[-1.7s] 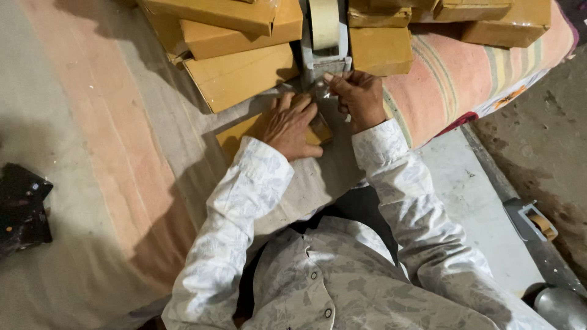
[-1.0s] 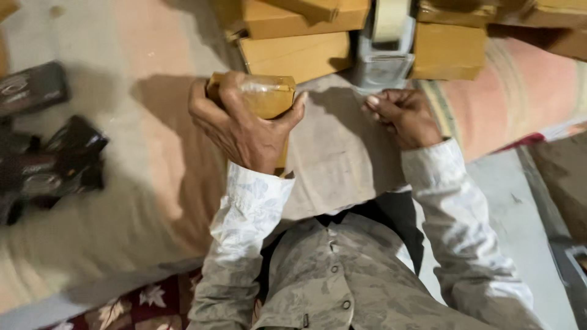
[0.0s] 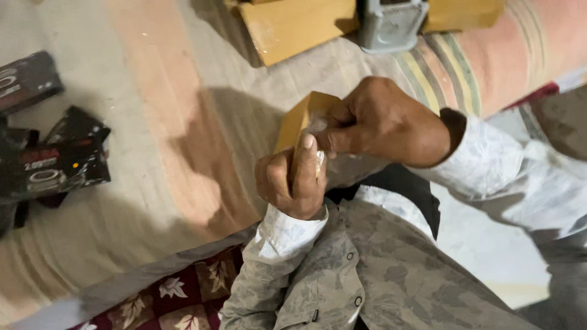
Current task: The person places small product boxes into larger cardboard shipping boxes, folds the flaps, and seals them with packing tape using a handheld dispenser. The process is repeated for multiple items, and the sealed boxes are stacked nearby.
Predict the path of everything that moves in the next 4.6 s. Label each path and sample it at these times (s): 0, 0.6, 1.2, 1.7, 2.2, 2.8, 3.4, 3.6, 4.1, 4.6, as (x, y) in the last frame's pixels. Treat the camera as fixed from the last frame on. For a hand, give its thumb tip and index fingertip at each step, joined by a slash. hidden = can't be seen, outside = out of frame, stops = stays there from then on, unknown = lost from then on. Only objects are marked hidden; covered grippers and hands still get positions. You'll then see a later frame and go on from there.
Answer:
closed brown cardboard box: (303, 133) (292, 124) (233, 134) (267, 116) (276, 117) (269, 116) (263, 107) (261, 111) (265, 115) (264, 117)
strip of clear tape: (317, 138) (295, 129) hidden hidden hidden hidden hidden hidden hidden hidden
left hand: (314, 147)/(307, 140) (298, 161)/(283, 118) (167, 123)/(154, 105) (224, 123)/(205, 111) (267, 109)/(245, 101) (250, 103)/(243, 98) (272, 138)/(252, 105) (262, 122)/(248, 101) (251, 93)/(242, 97) (247, 99)/(238, 96)
right hand: (319, 142)/(332, 145) (304, 127)/(297, 124) (278, 129)/(286, 104) (294, 106)/(304, 74) (291, 114)/(302, 78) (271, 98)/(278, 78) (286, 140)/(269, 99) (273, 132)/(270, 102) (265, 94)/(278, 82) (269, 93)/(277, 82)

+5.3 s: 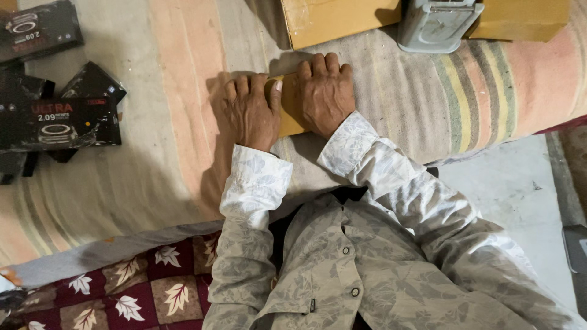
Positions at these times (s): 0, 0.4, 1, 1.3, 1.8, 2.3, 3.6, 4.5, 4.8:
closed brown cardboard box: (290, 105) (291, 105) (290, 105) (290, 105) (290, 107) (293, 98) (287, 89) (289, 86) (294, 79)
left hand: (277, 84)/(267, 81) (277, 85)/(267, 79) (277, 85)/(267, 81) (273, 85)/(266, 82) (259, 94)/(255, 75) (277, 88)/(258, 80) (284, 75)/(262, 67) (259, 118)/(258, 91) (284, 82)/(266, 62)
right hand: (295, 83)/(308, 75) (290, 85)/(309, 77) (288, 85)/(310, 76) (301, 80)/(311, 71) (321, 83)/(322, 63) (308, 88)/(321, 69) (295, 68)/(306, 50) (322, 114)/(315, 74) (302, 80)/(310, 47)

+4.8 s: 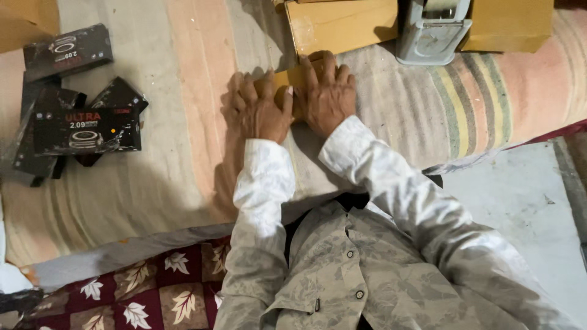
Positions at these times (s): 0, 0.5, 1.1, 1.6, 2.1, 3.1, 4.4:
closed brown cardboard box: (293, 92) (297, 121) (288, 126) (293, 129) outside hidden hidden
black ULTRA watch box with orange sticker: (87, 131) (87, 131) (87, 131) (87, 131) (87, 131) (87, 131) (203, 104)
black ULTRA watch box: (119, 96) (119, 96) (119, 96) (119, 96) (119, 96) (119, 96) (218, 78)
black ULTRA watch box: (46, 115) (46, 115) (46, 115) (46, 115) (46, 115) (46, 115) (133, 122)
left hand: (285, 94)/(268, 76) (280, 116)/(266, 106) (271, 122)/(235, 110) (257, 131)/(237, 111) (281, 131)/(280, 127) (169, 86)/(170, 84) (162, 111)/(139, 120)
right hand: (301, 93)/(308, 63) (319, 102)/(321, 89) (317, 108)/(331, 85) (334, 118)/(332, 94) outside (261, 127)/(269, 127) (246, 132)/(260, 128)

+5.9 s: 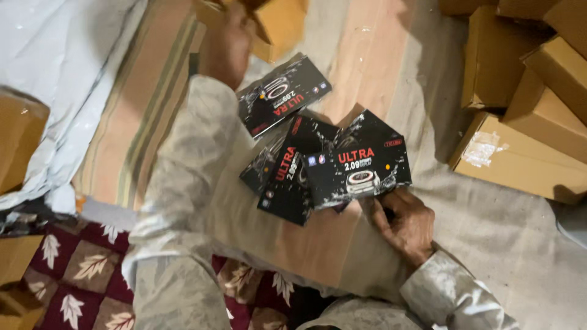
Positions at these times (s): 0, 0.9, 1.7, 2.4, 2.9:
open brown cardboard box: (261, 23) (474, 281) (431, 286) (449, 291) (438, 272)
black ULTRA watch box with orange sticker: (358, 171) (358, 171) (264, 192) (391, 232) (319, 222)
left hand: (244, 40)/(242, 33) outside (341, 282)/(322, 197) (425, 325)/(437, 262) (402, 279)/(413, 251)
right hand: (372, 200)/(380, 200) (553, 271)/(561, 262) (509, 320)/(520, 276) (524, 317)/(535, 280) (493, 320)/(472, 289)

